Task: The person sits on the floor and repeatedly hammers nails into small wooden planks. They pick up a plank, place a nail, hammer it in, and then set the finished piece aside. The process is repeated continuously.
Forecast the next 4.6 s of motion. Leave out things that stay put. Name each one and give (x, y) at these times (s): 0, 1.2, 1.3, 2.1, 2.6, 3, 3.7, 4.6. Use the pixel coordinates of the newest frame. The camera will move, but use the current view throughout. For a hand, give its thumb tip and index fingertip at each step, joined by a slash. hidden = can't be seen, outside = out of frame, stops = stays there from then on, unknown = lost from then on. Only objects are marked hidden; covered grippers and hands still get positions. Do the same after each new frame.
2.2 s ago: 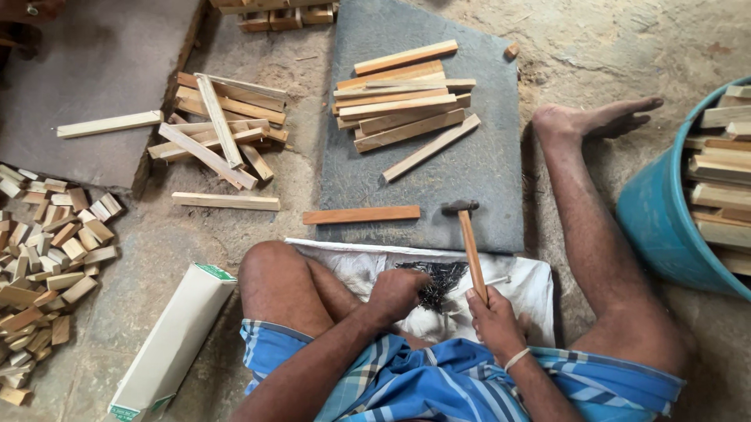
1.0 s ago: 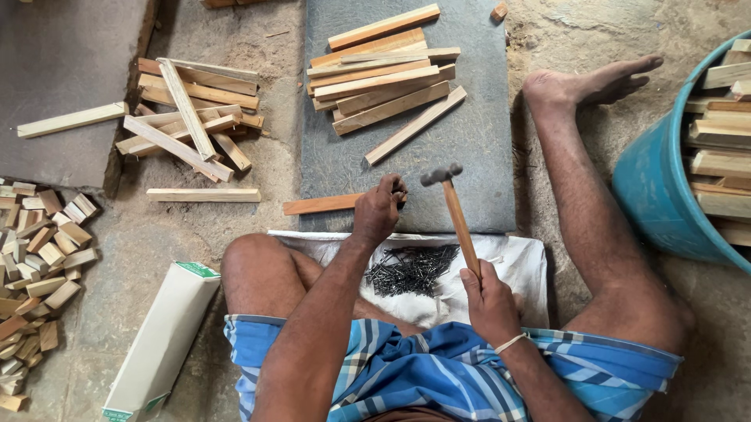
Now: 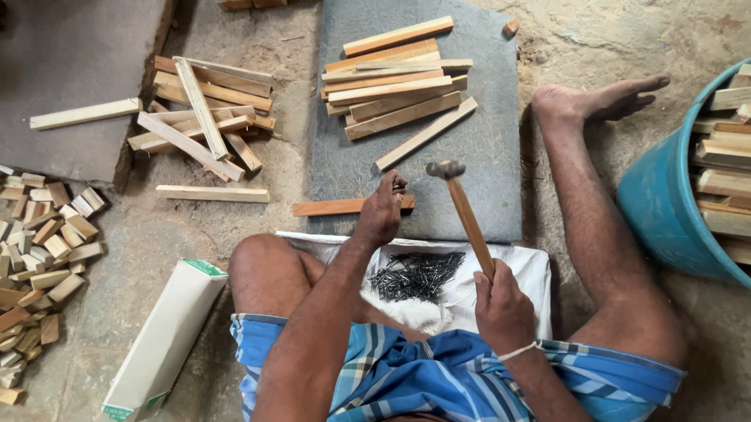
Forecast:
hammer with wooden handle: (467, 218) (452, 240) (449, 243) (461, 237) (455, 227) (466, 224) (488, 233) (485, 237)
reddish-orange wooden plank: (353, 205) (351, 201) (351, 201) (347, 203) (343, 205) (343, 203) (262, 150) (238, 83)
pale pinkish wooden plank: (426, 134) (426, 134) (426, 134) (426, 134) (426, 134) (426, 134) (426, 134) (357, 218)
left hand: (395, 197)/(397, 173) (422, 287)/(428, 281) (420, 286)/(427, 281) (381, 209)/(386, 202) (404, 200)/(401, 185) (396, 200)/(398, 177) (331, 166)/(333, 150) (423, 212)/(422, 209)
right hand: (477, 276)/(491, 264) (462, 281)/(459, 292) (459, 285)/(459, 298) (463, 280)/(458, 288) (465, 279)/(472, 276) (474, 281)/(484, 267) (484, 275)/(482, 286) (475, 280)/(477, 289)

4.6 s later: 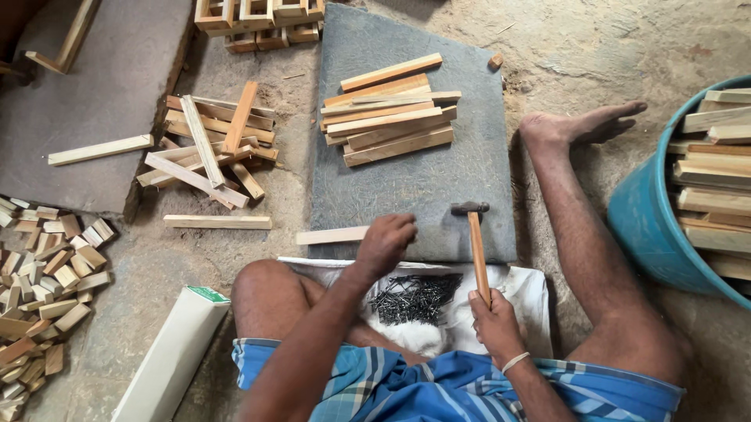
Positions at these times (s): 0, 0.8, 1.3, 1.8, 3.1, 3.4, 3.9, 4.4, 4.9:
hammer with wooden handle: (478, 251) (460, 258) (457, 258) (450, 246) (471, 256) (463, 259) (455, 261) (463, 261) (461, 254)
pale pinkish wooden plank: (352, 234) (340, 226) (339, 228) (338, 227) (347, 203) (363, 223) (345, 228) stops
left hand: (416, 228)/(415, 225) (408, 279)/(416, 280) (384, 228)/(390, 216) (395, 223)/(394, 210) (307, 178)/(297, 173) (342, 219)/(321, 203) (409, 294)/(417, 287) (406, 257)/(404, 240) (406, 222)/(405, 206)
right hand: (469, 294)/(471, 303) (458, 303)/(460, 312) (457, 301)/(456, 308) (459, 298)/(467, 297) (475, 294)/(465, 301) (464, 298)/(462, 312) (457, 301)/(458, 313) (460, 298)/(461, 311) (463, 295)/(468, 301)

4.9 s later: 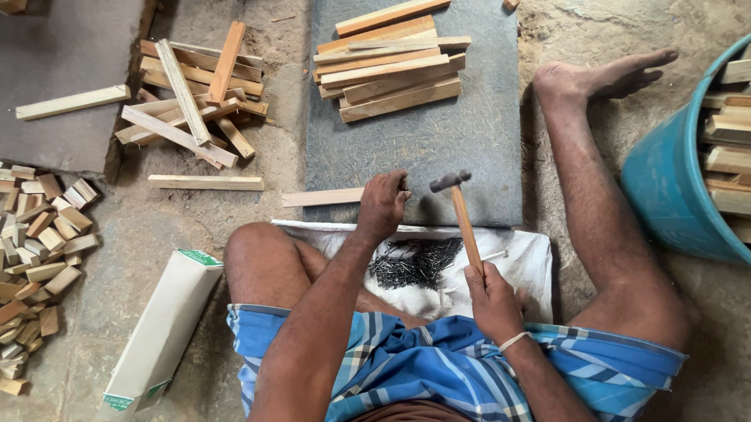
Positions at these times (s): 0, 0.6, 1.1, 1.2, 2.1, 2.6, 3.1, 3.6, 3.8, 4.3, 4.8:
hammer with wooden handle: (465, 225) (487, 224) (470, 217) (488, 225) (481, 225) (484, 227) (483, 227) (478, 236) (457, 243) (460, 237) (463, 234)
pale pinkish wooden plank: (341, 196) (342, 195) (330, 199) (291, 176) (165, 118) stops
cream and brown wooden plank: (385, 69) (385, 69) (385, 69) (385, 69) (389, 87) (357, 168) (363, 175) (345, 215) (345, 215) (345, 215) (344, 204)
tan wooden plank: (399, 82) (399, 82) (399, 82) (399, 82) (403, 63) (372, 166) stops
left hand: (408, 192)/(407, 175) (399, 192)/(399, 167) (376, 203)/(390, 186) (347, 178)/(359, 168) (386, 124)/(383, 109) (352, 176)/(357, 176) (359, 185)/(359, 182) (414, 270)/(420, 262) (419, 277)/(423, 273) (415, 248)/(412, 235) (400, 193)/(401, 175)
right hand: (466, 267)/(471, 274) (484, 276)/(489, 265) (475, 272)/(481, 268) (484, 270)/(484, 279) (462, 272)/(463, 276) (469, 270)/(468, 277) (471, 271)/(471, 281) (473, 279)/(473, 294) (454, 289)/(455, 297) (457, 281)/(458, 291) (460, 276)/(458, 287)

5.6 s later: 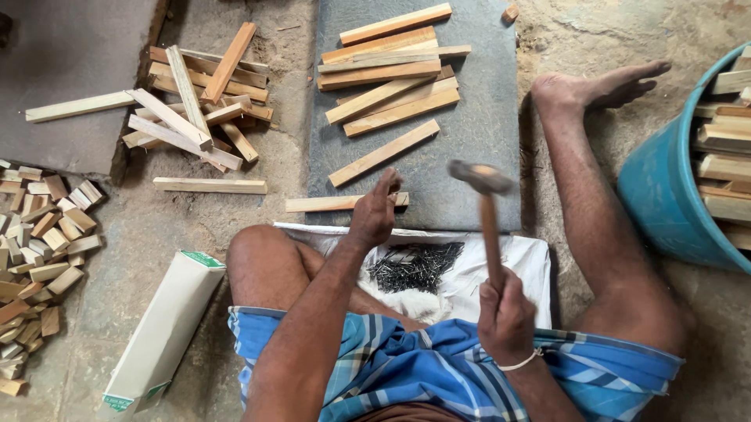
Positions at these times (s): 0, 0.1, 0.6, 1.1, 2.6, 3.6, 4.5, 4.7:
hammer with wooden handle: (489, 231) (504, 253) (478, 229) (460, 233) (463, 231) (439, 233) (473, 228) (476, 229)
cream and brown wooden plank: (346, 203) (347, 202) (364, 149) (363, 200) (346, 198) (345, 201) (206, 102) (206, 102)
tan wooden plank: (384, 152) (384, 152) (384, 152) (384, 152) (384, 152) (384, 152) (383, 148) (378, 188)
left hand: (394, 195)/(396, 170) (392, 195)/(393, 168) (369, 158)/(366, 154) (359, 218)/(360, 200) (401, 191)/(405, 179) (391, 192)/(391, 168) (364, 175)/(362, 171) (346, 187)/(348, 185)
right hand: (480, 282)/(488, 273) (476, 278)/(484, 272) (477, 273)/(475, 283) (463, 276)/(463, 288) (462, 274)/(461, 284) (462, 278)/(473, 273) (472, 274)/(470, 287) (472, 274)/(472, 287)

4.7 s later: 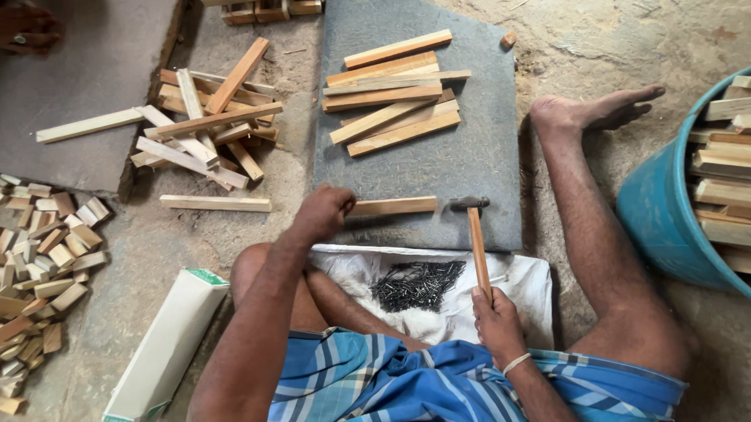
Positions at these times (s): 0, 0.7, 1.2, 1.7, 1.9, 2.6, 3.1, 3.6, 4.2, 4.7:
hammer with wooden handle: (478, 246) (445, 250) (461, 250) (462, 249) (462, 251) (461, 251) (461, 246) (445, 241) (446, 240) (477, 241)
tan wooden plank: (381, 207) (347, 211) (347, 211) (347, 211) (347, 211) (347, 211) (343, 208) (343, 208) (347, 211) (358, 194)
left hand: (348, 204)/(350, 202) (416, 291)/(424, 285) (394, 214)/(395, 208) (415, 293)/(422, 285) (412, 292)/(419, 286) (415, 262)/(413, 248) (401, 204)/(401, 191) (401, 205)/(400, 196) (393, 209)/(392, 185) (325, 161)/(313, 156)
right hand: (474, 291)/(475, 304) (456, 294)/(454, 306) (465, 292)/(456, 294) (463, 292)/(459, 298) (461, 293)/(461, 301) (460, 292)/(460, 302) (460, 290)/(458, 299) (460, 289)/(473, 283) (464, 286)/(476, 285) (479, 286)/(472, 296)

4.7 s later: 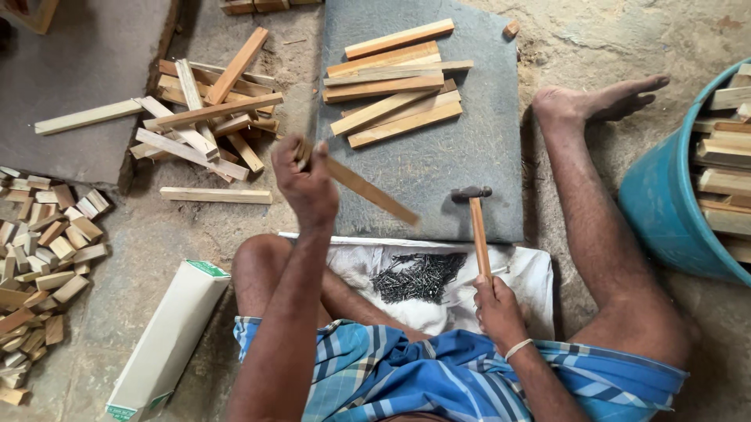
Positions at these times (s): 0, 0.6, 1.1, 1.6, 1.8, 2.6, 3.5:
hammer with wooden handle: (479, 234) (453, 241) (467, 240) (465, 239) (464, 233) (443, 231) (476, 238)
tan wooden plank: (359, 185) (355, 208) (355, 208) (351, 209) (351, 208) (352, 207) (186, 117)
left hand: (327, 152)/(315, 146) (424, 289)/(425, 283) (398, 215)/(406, 214) (410, 205)/(409, 189) (411, 205)/(409, 188) (393, 204)/(397, 177) (363, 157)/(356, 129)
right hand: (479, 279)/(473, 289) (458, 288)/(458, 300) (463, 283)/(465, 296) (466, 281)/(463, 294) (468, 282)/(476, 287) (464, 281)/(479, 277) (477, 283)/(467, 293)

